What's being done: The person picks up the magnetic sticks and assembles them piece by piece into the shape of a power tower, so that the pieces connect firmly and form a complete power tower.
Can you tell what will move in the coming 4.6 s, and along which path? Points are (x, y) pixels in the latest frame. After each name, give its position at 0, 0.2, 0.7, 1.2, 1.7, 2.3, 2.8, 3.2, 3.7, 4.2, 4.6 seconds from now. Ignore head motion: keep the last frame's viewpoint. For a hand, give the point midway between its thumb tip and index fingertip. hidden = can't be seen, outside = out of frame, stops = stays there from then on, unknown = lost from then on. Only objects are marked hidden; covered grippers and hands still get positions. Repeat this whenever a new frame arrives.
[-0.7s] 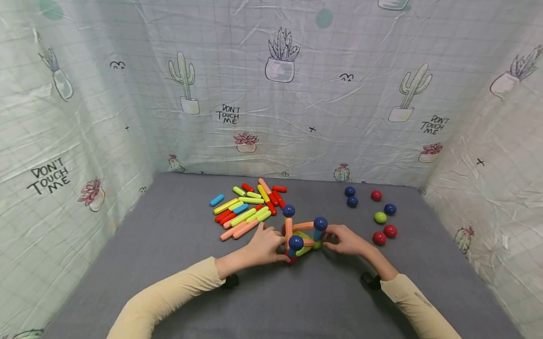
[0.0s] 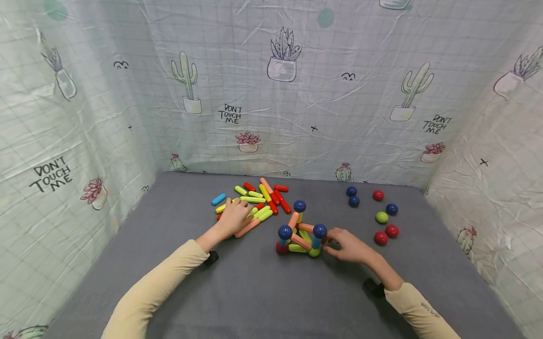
short red magnetic stick: (260, 206) (260, 206) (259, 204) (258, 202) (269, 205) (286, 212) (304, 231) (302, 233) (299, 227) stops
left hand: (251, 215) (250, 209) (255, 207) (256, 204) (253, 199) (284, 215) (304, 234) (299, 235) (296, 217) (284, 205) (285, 210)
right hand: (321, 248) (323, 232) (315, 228) (315, 230) (314, 231) (315, 233) (315, 234) (315, 238) (303, 247) (313, 231) (321, 229)

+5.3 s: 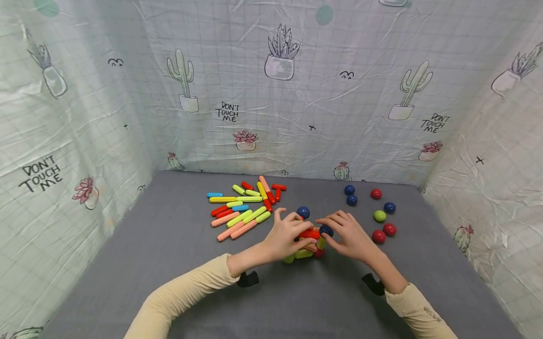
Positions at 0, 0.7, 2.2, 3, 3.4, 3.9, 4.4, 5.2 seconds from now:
short red magnetic stick: (310, 234) (310, 237) (293, 229) stops
short red magnetic stick: (268, 205) (268, 205) hidden hidden (294, 216) (307, 239) stops
left hand: (313, 236) (314, 238) (290, 217) (263, 208) (294, 218) (305, 241) (275, 197) (266, 193)
right hand: (318, 231) (319, 232) (298, 248) (315, 236) (316, 239) stops

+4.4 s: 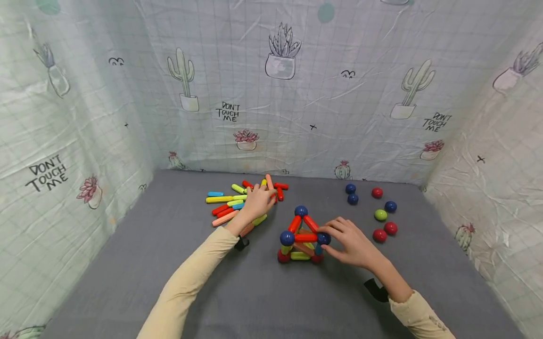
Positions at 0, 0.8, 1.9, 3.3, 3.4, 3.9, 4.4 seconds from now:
short red magnetic stick: (294, 224) (294, 224) (298, 217) (305, 213) stops
short red magnetic stick: (305, 237) (305, 237) (298, 232) (289, 217) (289, 217) hidden hidden
short red magnetic stick: (274, 196) hidden (288, 212) (296, 194) stops
short red magnetic stick: (280, 195) (280, 195) (280, 195) (272, 192) (275, 193) (286, 210) (288, 220)
short red magnetic stick: (282, 186) (282, 186) (282, 186) (284, 179) (273, 179) (284, 196) (290, 196)
left hand: (276, 196) (267, 192) (281, 223) (274, 195) (279, 197) (290, 211) (296, 201)
right hand: (318, 243) (318, 243) (312, 243) (315, 228) stops

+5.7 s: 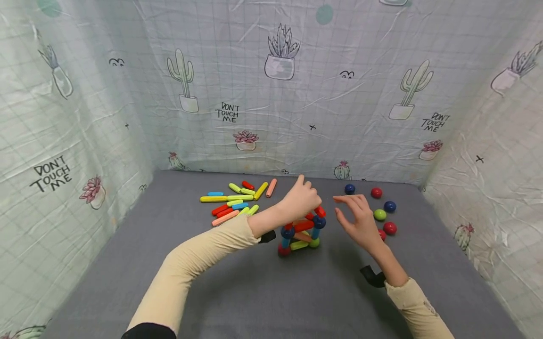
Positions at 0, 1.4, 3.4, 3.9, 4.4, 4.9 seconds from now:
red magnetic ball: (382, 235) (382, 235) (286, 207) stops
red magnetic ball: (389, 228) (389, 228) (388, 226) (359, 203) (322, 198) (321, 199)
blue magnetic ball: (351, 198) (351, 198) (351, 198) (351, 198) (351, 198) (326, 189)
left hand: (309, 206) (318, 201) (284, 224) stops
right hand: (334, 205) (341, 213) (383, 224) (358, 206) (334, 186) (345, 201)

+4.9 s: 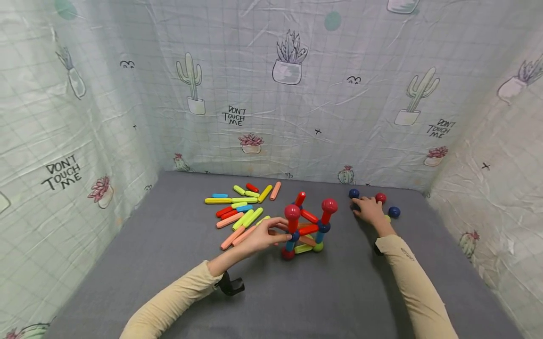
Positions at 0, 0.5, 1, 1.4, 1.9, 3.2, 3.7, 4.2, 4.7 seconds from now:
short red magnetic stick: (300, 199) (301, 198) (298, 197) (299, 197) (299, 197) hidden (300, 196) (299, 197) (311, 190)
short red magnetic stick: (293, 225) (293, 225) (293, 224) (293, 225) (293, 225) hidden hidden (296, 225) (295, 210)
red magnetic ball: (292, 213) (292, 212) (293, 212) (293, 212) (293, 212) hidden (297, 216) (298, 212) (296, 198)
blue magnetic ball: (333, 194) (305, 184) (300, 184) (301, 184) (301, 184) (301, 184) (302, 184) (301, 184) (313, 177)
lime green magnetic stick: (258, 213) (258, 213) (258, 213) (258, 213) (262, 213) (320, 221) (315, 219) (315, 220) (313, 211)
left hand: (290, 232) (290, 232) (285, 231) (252, 219) (252, 216) (315, 218) (306, 217) (293, 224) (288, 222)
right hand: (350, 206) (302, 187) (311, 181) (323, 211) (323, 211) (330, 207) (329, 208) (330, 215) (327, 226)

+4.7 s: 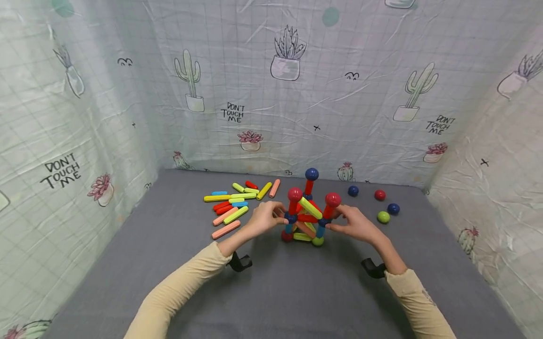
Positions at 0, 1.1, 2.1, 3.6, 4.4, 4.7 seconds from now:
magnetic stick-and-ball tower: (306, 220) (310, 214) (310, 214) (311, 215) (310, 211) (307, 209)
short red magnetic stick: hidden (313, 210) (313, 210) (314, 211) (311, 207) (303, 203)
short red magnetic stick: (309, 187) (331, 196) (329, 197) (330, 198) (329, 199) (316, 204)
short red magnetic stick: (293, 207) hidden hidden hidden (306, 178) (325, 181)
short red magnetic stick: (328, 212) (300, 204) (300, 204) hidden (297, 198) (295, 184)
red magnetic ball: (294, 195) (304, 169) (304, 170) (304, 169) (309, 166) (328, 169)
red magnetic ball: (333, 200) (302, 193) (301, 193) hidden (300, 184) (298, 170)
blue magnetic ball: (311, 174) (336, 184) (332, 185) (334, 186) (334, 187) (319, 192)
lime green magnetic stick: (311, 208) (302, 181) (302, 182) hidden (305, 176) (314, 178)
peach magnetic stick: (251, 229) (251, 229) hidden (318, 199) (314, 196) (305, 191)
left hand: (287, 219) (283, 192) (249, 224) (314, 197) (291, 209) (288, 192)
right hand: (324, 223) (313, 213) (332, 181) (331, 187) (331, 204) (322, 213)

